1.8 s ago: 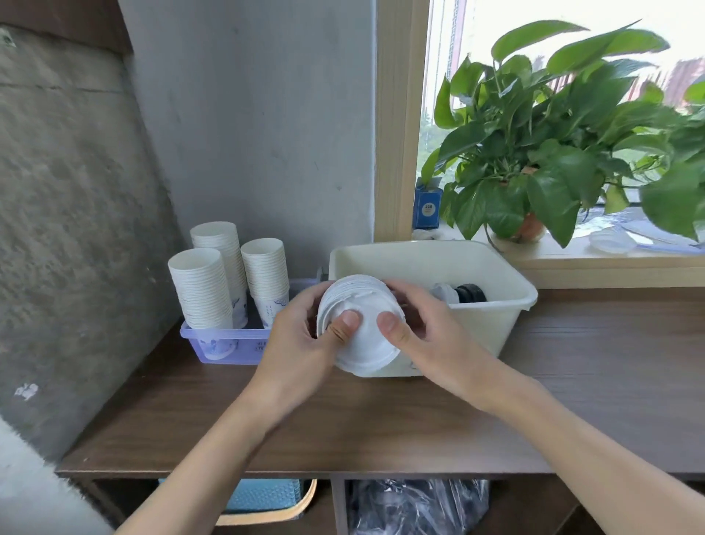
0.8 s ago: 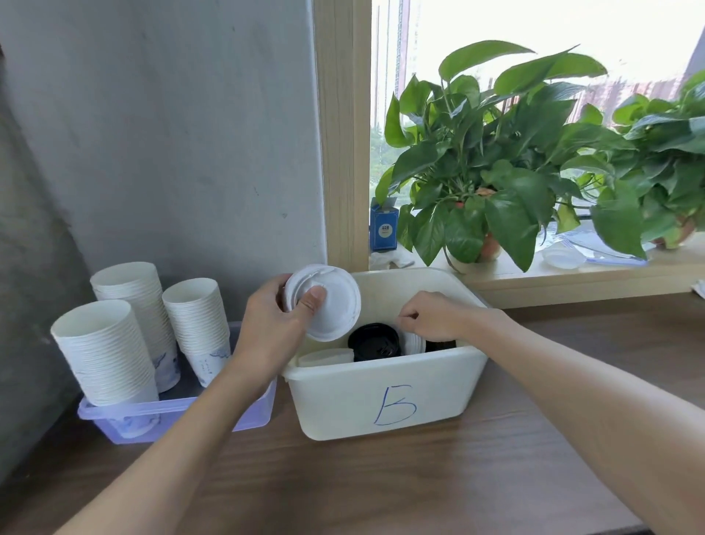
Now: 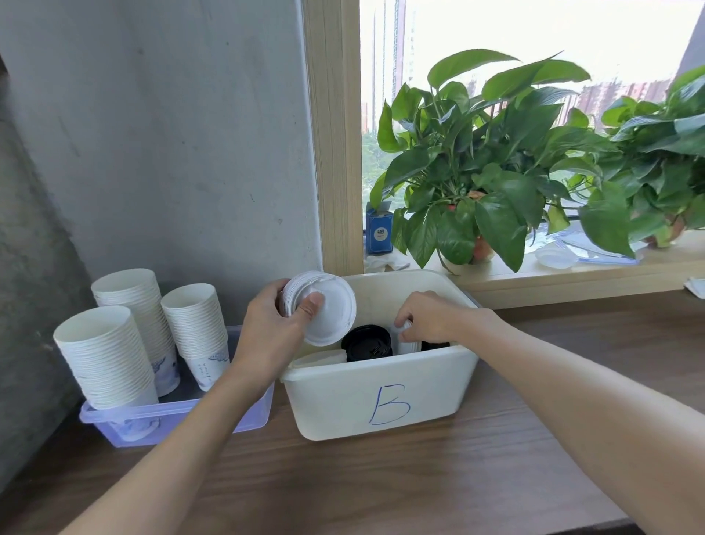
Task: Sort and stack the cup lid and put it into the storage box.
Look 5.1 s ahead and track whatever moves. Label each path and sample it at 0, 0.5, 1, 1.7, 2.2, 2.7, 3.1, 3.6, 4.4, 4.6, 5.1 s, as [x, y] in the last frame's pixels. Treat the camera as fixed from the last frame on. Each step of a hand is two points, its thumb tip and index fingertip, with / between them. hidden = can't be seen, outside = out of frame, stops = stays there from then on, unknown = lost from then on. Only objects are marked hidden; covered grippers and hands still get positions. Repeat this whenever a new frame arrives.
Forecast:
tall stack of white cup lids: [319, 308] [311, 298] [250, 349] [255, 490] [272, 493] [266, 498] [268, 499] [268, 502] [270, 493] [269, 492] [260, 486]
white cup lid: [405, 338] [395, 288] [287, 363] [235, 529] hidden hidden hidden hidden hidden hidden hidden
left hand: [315, 291]/[307, 283] [306, 281]/[290, 257] [247, 330]/[252, 300] [243, 446]/[256, 425] [249, 497]/[260, 444] [244, 483]/[254, 446] [252, 487]/[253, 437] [263, 490]/[257, 452] [258, 478]/[254, 441] [256, 475]/[258, 441] [244, 471]/[238, 427]
right hand: [400, 334]/[396, 325] [431, 279]/[430, 286] [328, 311]/[319, 304] [269, 453]/[269, 434] [273, 466]/[274, 443] [271, 482]/[271, 435] [271, 484]/[269, 446] [268, 489]/[265, 448] [265, 477]/[276, 430] [268, 475]/[272, 436] [252, 488]/[272, 425]

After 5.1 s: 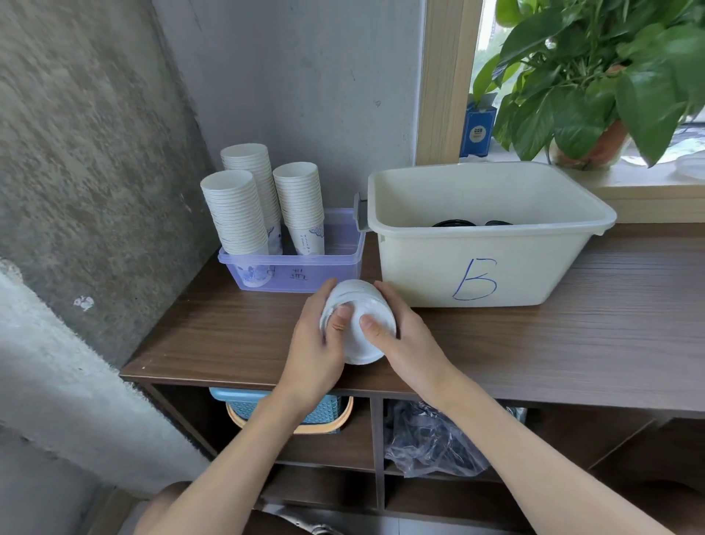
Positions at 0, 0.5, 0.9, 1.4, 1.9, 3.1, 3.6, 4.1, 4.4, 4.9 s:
left hand: [350, 302]/[339, 279] [356, 312]/[348, 287] [355, 312]/[350, 287] [360, 313]/[347, 287] [359, 303]/[352, 289] [356, 294]/[351, 287] [354, 298]/[356, 288] [346, 291]/[347, 280] [347, 288]/[352, 283] [347, 292]/[350, 289]
right hand: [355, 316]/[367, 282] [362, 320]/[373, 285] [364, 319]/[371, 284] [368, 297]/[370, 276] [363, 291]/[357, 284] [365, 289]/[354, 285] [362, 289]/[352, 285] [362, 292]/[360, 282] [366, 291]/[358, 276] [363, 294]/[354, 282]

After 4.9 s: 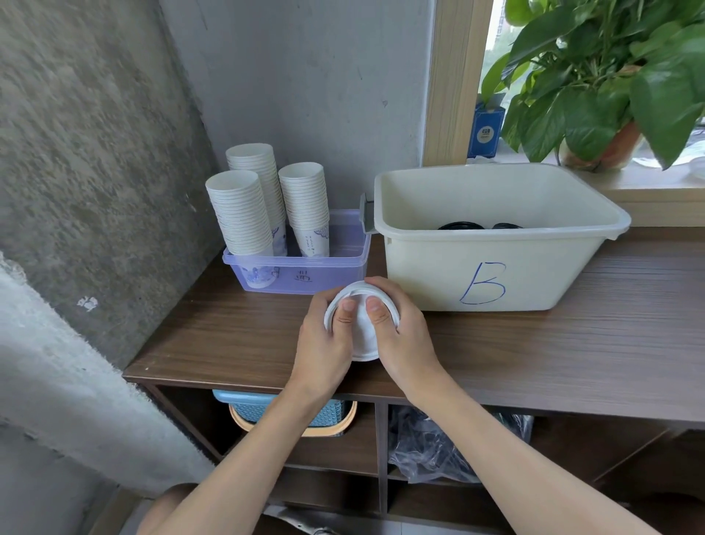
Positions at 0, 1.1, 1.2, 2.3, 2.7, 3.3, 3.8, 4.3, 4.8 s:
tall stack of white cup lids: [361, 321] [362, 321] [362, 320] [387, 136] [394, 140] [405, 142] [411, 151] [409, 152] [413, 158]
short stack of white cup lids: hidden hidden hidden [417, 234] [414, 237] [431, 213] [479, 211] [474, 195] [474, 195]
left hand: [353, 295]/[356, 291] [354, 294]/[353, 285] [352, 294]/[352, 286] [397, 132]/[395, 134] [402, 135]/[402, 138] [416, 135]/[412, 139] [415, 146]/[413, 140] [415, 145]/[412, 131] [418, 153]/[415, 137]
right hand: [369, 297]/[360, 284] [365, 294]/[357, 286] [363, 292]/[357, 285] [429, 188]/[424, 184] [411, 250]/[411, 241] [424, 234]/[425, 213] [469, 231]/[466, 202] [408, 262]/[390, 242] [419, 244]/[427, 249]

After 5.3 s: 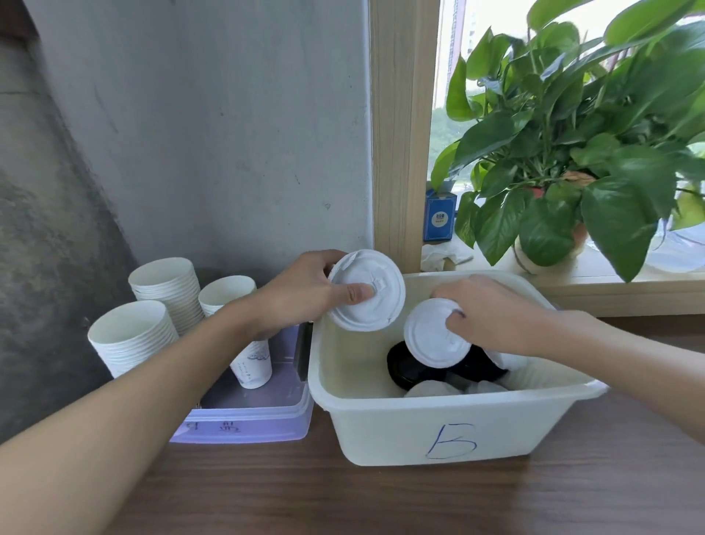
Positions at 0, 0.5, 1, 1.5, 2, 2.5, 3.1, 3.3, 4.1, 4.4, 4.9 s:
tall stack of white cup lids: [366, 290] [374, 346] [385, 323] [383, 328] [381, 314] [372, 324] [362, 342] [363, 346] [363, 357] [365, 363] [370, 366]
white cup lid: [437, 332] [451, 320] [460, 342] [488, 361] [492, 375] stops
left hand: [371, 288]/[372, 273] [380, 349]/[376, 333] [387, 323]/[393, 299] [388, 328]/[386, 284] [386, 311]/[386, 283] [367, 314]/[364, 289] [344, 336]/[354, 310] [344, 335]/[354, 312] [343, 333]/[356, 310] [341, 336]/[346, 320] [338, 336]/[343, 321]
right hand: [457, 311]/[447, 313] [474, 305]/[458, 275] [483, 317]/[432, 302] [501, 326]/[463, 327] [407, 318]/[401, 270] [385, 327]/[377, 300] [375, 335]/[370, 328] [375, 341]/[370, 336] [371, 366]/[365, 335] [370, 361]/[350, 328] [356, 381]/[358, 353]

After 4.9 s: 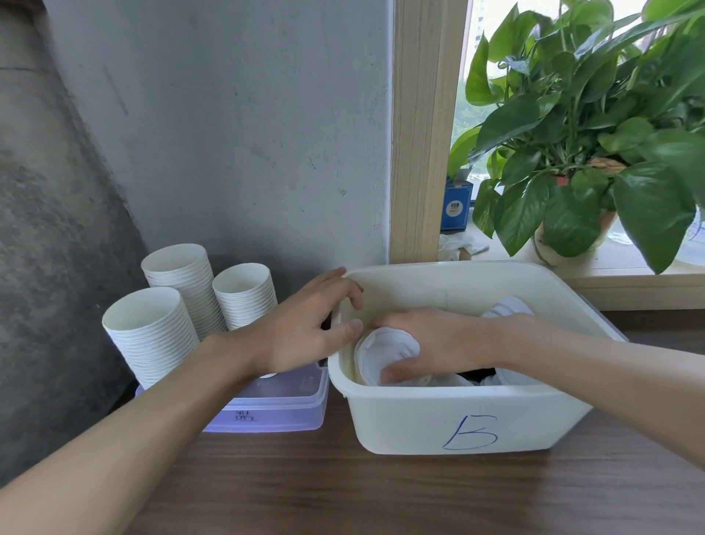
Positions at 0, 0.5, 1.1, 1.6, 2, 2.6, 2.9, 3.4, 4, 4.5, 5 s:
white cup lid: hidden hidden hidden [406, 292] [420, 292] [420, 298] [423, 300] [402, 480] outside outside [405, 531]
white cup lid: [520, 377] [520, 377] [520, 377] [520, 377] [520, 377] [542, 337] [526, 313] outside outside outside outside
left hand: [357, 326]/[360, 311] [357, 324]/[361, 310] [358, 324]/[362, 310] [387, 286]/[375, 276] [402, 286]/[406, 282] [403, 285]/[405, 279] [407, 287]/[412, 264] [420, 470]/[420, 425] [418, 518]/[419, 500] [425, 524]/[416, 480] [391, 497]/[398, 498]
right hand: [375, 372]/[375, 344] [378, 385]/[368, 331] [377, 369]/[383, 316] [396, 341]/[398, 265] [492, 331]/[484, 266] [535, 297]/[532, 299] [516, 267]/[517, 266] [446, 439]/[452, 428] [423, 497]/[428, 509] [425, 503]/[423, 515] [415, 508]/[408, 503]

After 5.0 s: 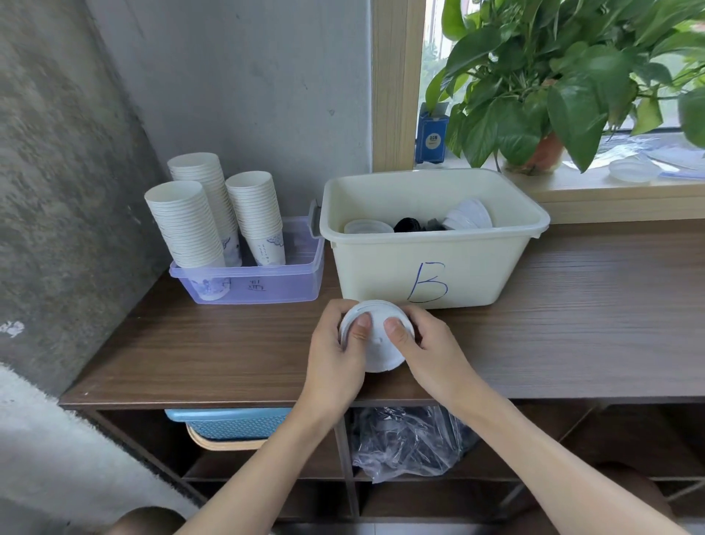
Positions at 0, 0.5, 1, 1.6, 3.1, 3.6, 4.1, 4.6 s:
white cup lid: [376, 335] [387, 345] [368, 275] [379, 199] [321, 298] [359, 335] [362, 343] [354, 333]
short stack of white cup lids: [468, 216] [468, 216] [468, 216] [466, 222] [340, 300] [362, 335] [364, 344] [355, 336]
white cup lid: [377, 336] [388, 345] [369, 272] [380, 191] hidden hidden hidden hidden
left hand: [366, 315]/[371, 315] [373, 327]/[381, 327] [363, 255]/[361, 254] [370, 180]/[361, 175] [327, 271]/[337, 273] [359, 322]/[353, 301] [352, 317]/[362, 308] [346, 317]/[343, 301]
right hand: [383, 318]/[379, 323] [390, 324]/[396, 337] [413, 256]/[390, 265] [448, 208]/[459, 175] [340, 337]/[331, 324] [357, 317]/[354, 303] [354, 321]/[364, 322] [356, 318]/[357, 313]

